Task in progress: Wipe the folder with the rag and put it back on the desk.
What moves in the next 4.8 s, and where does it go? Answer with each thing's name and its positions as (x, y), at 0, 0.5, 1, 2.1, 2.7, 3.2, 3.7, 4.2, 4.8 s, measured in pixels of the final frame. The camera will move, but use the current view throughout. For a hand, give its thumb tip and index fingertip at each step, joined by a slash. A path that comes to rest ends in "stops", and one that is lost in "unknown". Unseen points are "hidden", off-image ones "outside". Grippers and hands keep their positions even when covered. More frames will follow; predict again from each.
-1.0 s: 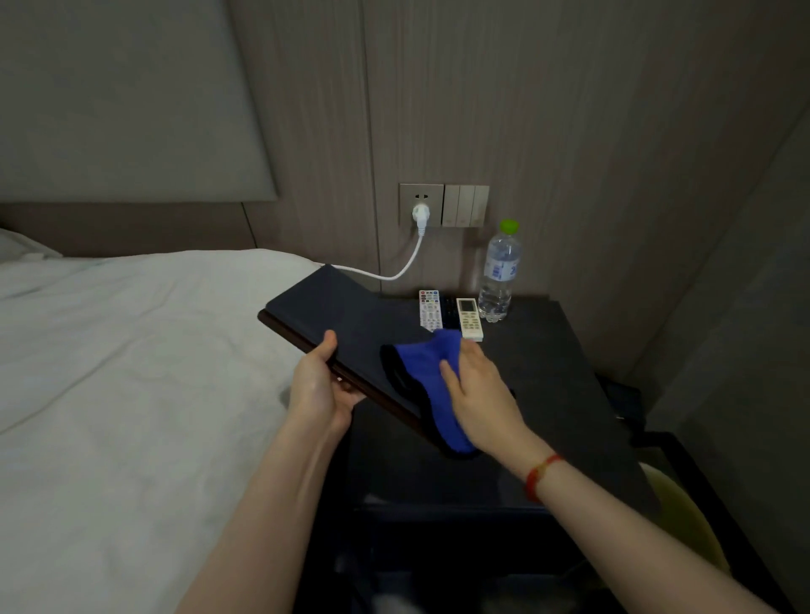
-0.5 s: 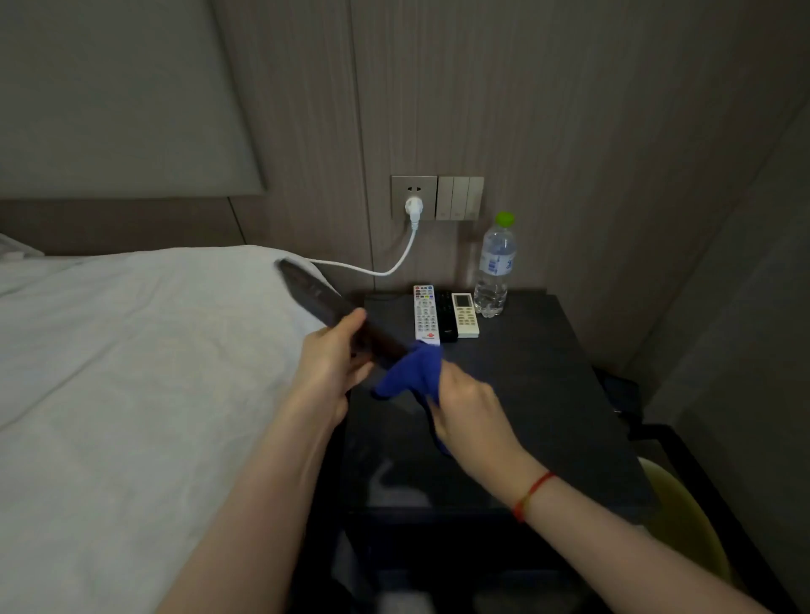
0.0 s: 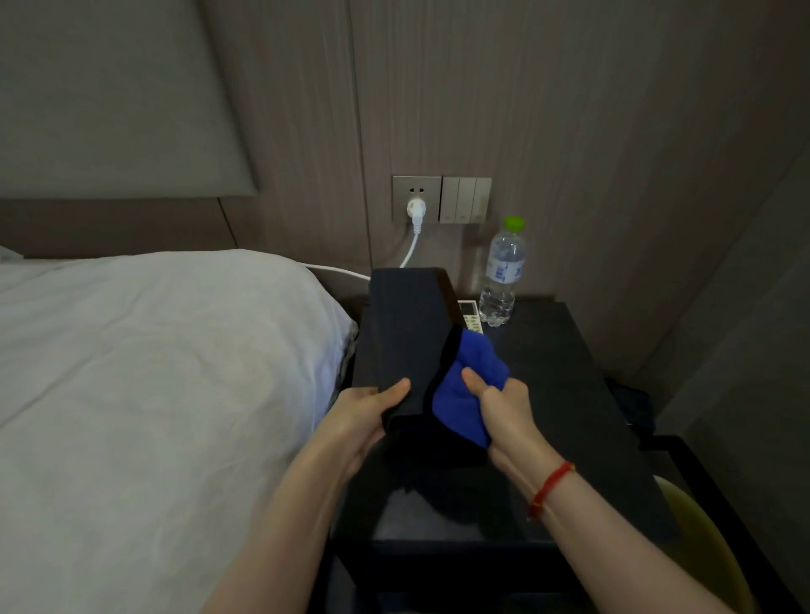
dark folder with brown spine: (414, 342) (374, 347) (386, 337) stops
blue rag with black trim: (466, 385) (488, 341) (496, 347) (478, 397) (487, 425) (480, 470) (487, 472) (480, 482) (463, 476)
left hand: (410, 382)/(416, 394) (359, 375)/(357, 378) (371, 358)/(370, 360) (442, 380)/(458, 391) (500, 392)/(503, 374) (419, 463)/(424, 443) (424, 453)/(433, 453) (399, 459)/(405, 448) (403, 466)/(405, 466)
right hand: (462, 370)/(461, 368) (503, 314)/(493, 323) (507, 321)/(502, 322) (495, 373)/(474, 363) (512, 446)/(505, 441) (532, 468)/(532, 444) (536, 462)/(527, 454) (556, 489)/(563, 489) (510, 471)/(508, 474)

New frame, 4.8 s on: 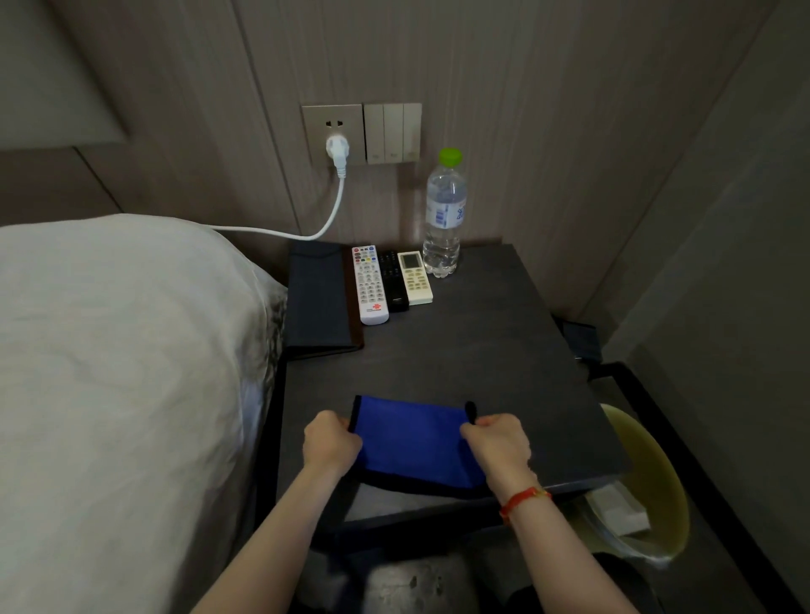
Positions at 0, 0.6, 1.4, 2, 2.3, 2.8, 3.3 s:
blue rag with black trim: (415, 443) (386, 442) (402, 426) (501, 317) (503, 272) (496, 273) (496, 273)
left hand: (351, 440)/(353, 441) (340, 425)/(346, 433) (367, 414)/(356, 407) (470, 316)/(477, 304) (477, 277)/(480, 261) (492, 302)/(483, 283) (495, 303)/(484, 281)
right hand: (464, 429)/(463, 432) (353, 422)/(371, 409) (428, 417)/(430, 429) (527, 316)/(517, 304) (537, 272)/(536, 262) (504, 304)/(512, 287) (502, 303)/(510, 281)

